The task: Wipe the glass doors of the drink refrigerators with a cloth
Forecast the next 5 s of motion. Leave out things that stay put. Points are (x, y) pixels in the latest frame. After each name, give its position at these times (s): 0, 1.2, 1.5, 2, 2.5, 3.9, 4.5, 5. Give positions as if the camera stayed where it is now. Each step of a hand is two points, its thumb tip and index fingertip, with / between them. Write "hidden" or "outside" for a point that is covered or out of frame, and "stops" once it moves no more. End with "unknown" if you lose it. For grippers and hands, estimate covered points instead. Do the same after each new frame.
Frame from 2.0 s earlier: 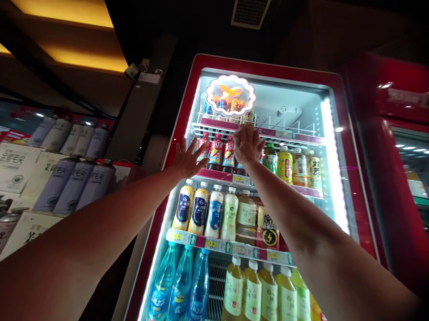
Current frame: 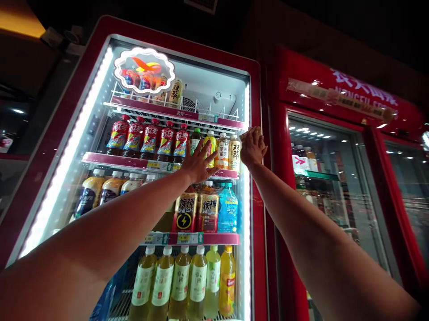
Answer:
brown cleaning cloth: (253, 138) (224, 146) (219, 149) (177, 141) (179, 139) (63, 121) (93, 143) (128, 154)
left hand: (219, 168)/(217, 151) (195, 182)/(202, 166) (186, 180)/(193, 165) (150, 172)/(159, 157) (117, 165)/(129, 149) (46, 164)/(41, 137) (71, 169)/(72, 138) (72, 181)/(74, 147)
right hand: (245, 141)/(249, 131) (217, 155)/(217, 144) (216, 159)/(214, 147) (170, 151)/(172, 138) (168, 139)/(177, 127) (60, 135)/(56, 121) (86, 155)/(87, 140) (113, 167)/(118, 149)

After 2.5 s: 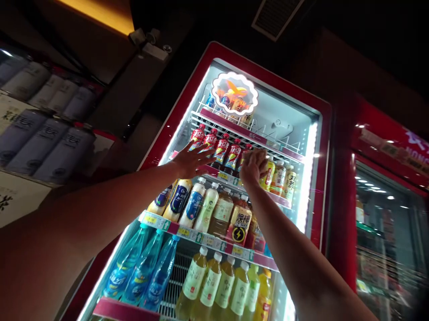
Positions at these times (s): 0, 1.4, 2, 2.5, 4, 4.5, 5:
brown cleaning cloth: (255, 160) (173, 123) (195, 149) (218, 165) (217, 171) (241, 180) (255, 185)
left hand: (207, 171)/(216, 159) (157, 156)/(156, 133) (175, 165)/(180, 140) (171, 175)/(175, 146) (166, 191)/(179, 158) (173, 180)/(182, 159) (229, 197)/(237, 175)
right hand: (246, 158)/(253, 148) (169, 134)/(167, 121) (189, 158)/(189, 144) (204, 172)/(209, 157) (215, 185)/(210, 170) (236, 195)/(232, 178) (250, 199)/(247, 183)

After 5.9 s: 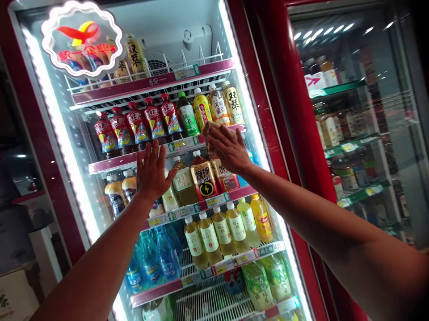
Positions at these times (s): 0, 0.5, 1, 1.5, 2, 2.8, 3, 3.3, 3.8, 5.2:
brown cleaning cloth: (212, 133) (233, 119) (251, 115) (263, 121) (265, 131) (249, 139) (239, 139) (237, 142) (223, 145) (174, 159)
right hand: (214, 149)/(203, 136) (230, 137)/(222, 122) (249, 131)/(242, 117) (259, 138)/(254, 123) (261, 147)/(255, 133) (246, 155)/(241, 140) (235, 155)/(231, 138) (233, 159)/(228, 142) (219, 162)/(215, 143) (175, 177)/(167, 161)

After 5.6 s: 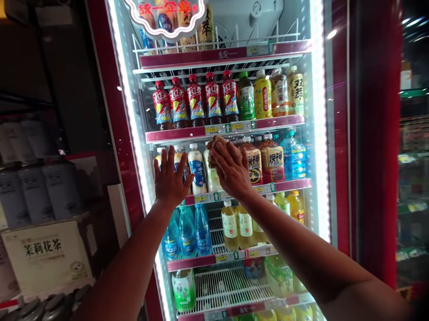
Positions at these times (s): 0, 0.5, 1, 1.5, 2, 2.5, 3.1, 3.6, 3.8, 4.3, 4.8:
brown cleaning cloth: (217, 147) (202, 146) (190, 143) (165, 146) (140, 141) (140, 153) (160, 167) (189, 167) (218, 154) (248, 152) (275, 151)
left hand: (193, 174)/(186, 152) (189, 180)/(180, 157) (174, 182)/(178, 166) (153, 173)/(142, 151) (135, 171)/(124, 146) (143, 182)/(112, 145) (163, 181)/(147, 158) (194, 187)/(174, 160) (199, 186)/(185, 161) (198, 184)/(191, 162) (198, 187)/(189, 166)
right hand: (217, 164)/(211, 147) (203, 164)/(194, 148) (189, 163)/(179, 148) (166, 167)/(156, 152) (145, 159)/(129, 145) (139, 174)/(126, 161) (165, 183)/(152, 170) (192, 184)/(182, 169) (214, 174)/(207, 157) (241, 170)/(237, 152) (262, 169)/(263, 151)

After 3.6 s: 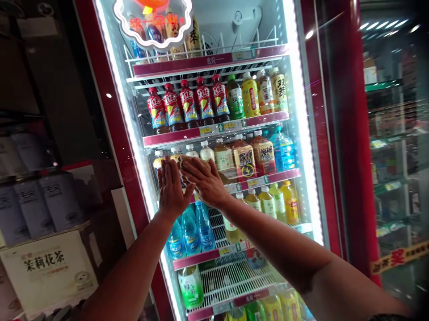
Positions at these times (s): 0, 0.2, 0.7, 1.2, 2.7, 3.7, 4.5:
brown cleaning cloth: (188, 167) (214, 152) (242, 148) (265, 145) (314, 124) (309, 147) (296, 148)
left hand: (195, 184)/(174, 160) (199, 183)/(184, 161) (198, 182)/(189, 162) (198, 185)/(188, 165) (235, 176)/(226, 157) (235, 180)/(228, 162) (235, 182)/(234, 165)
right hand: (192, 182)/(181, 169) (212, 171)/(204, 156) (236, 165)/(231, 149) (255, 162)/(254, 146) (308, 139)/(303, 125) (301, 161)/(302, 146) (287, 159)/(287, 145)

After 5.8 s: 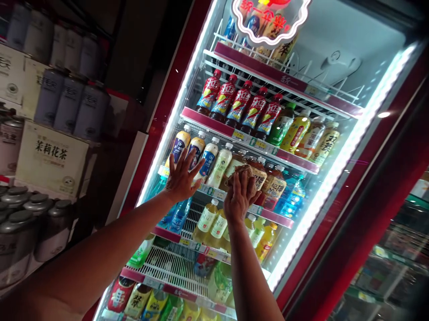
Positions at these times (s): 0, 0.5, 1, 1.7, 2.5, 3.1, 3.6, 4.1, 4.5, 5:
brown cleaning cloth: (242, 176) (223, 167) (210, 160) (180, 138) (173, 153) (196, 169) (218, 179) (238, 188) (264, 195) (277, 199)
left hand: (200, 179)/(206, 160) (187, 180)/(188, 159) (184, 182)/(186, 162) (165, 175)/(170, 158) (161, 187)/(149, 149) (179, 183)/(178, 157) (186, 184)/(185, 161) unknown
right hand: (233, 186)/(235, 173) (212, 176)/(215, 163) (201, 171)/(201, 157) (172, 153)/(168, 138) (161, 167)/(159, 150) (186, 183)/(188, 168) (211, 192)/(212, 176) (231, 201)/(232, 186) (254, 206)/(259, 192) (264, 210)/(272, 195)

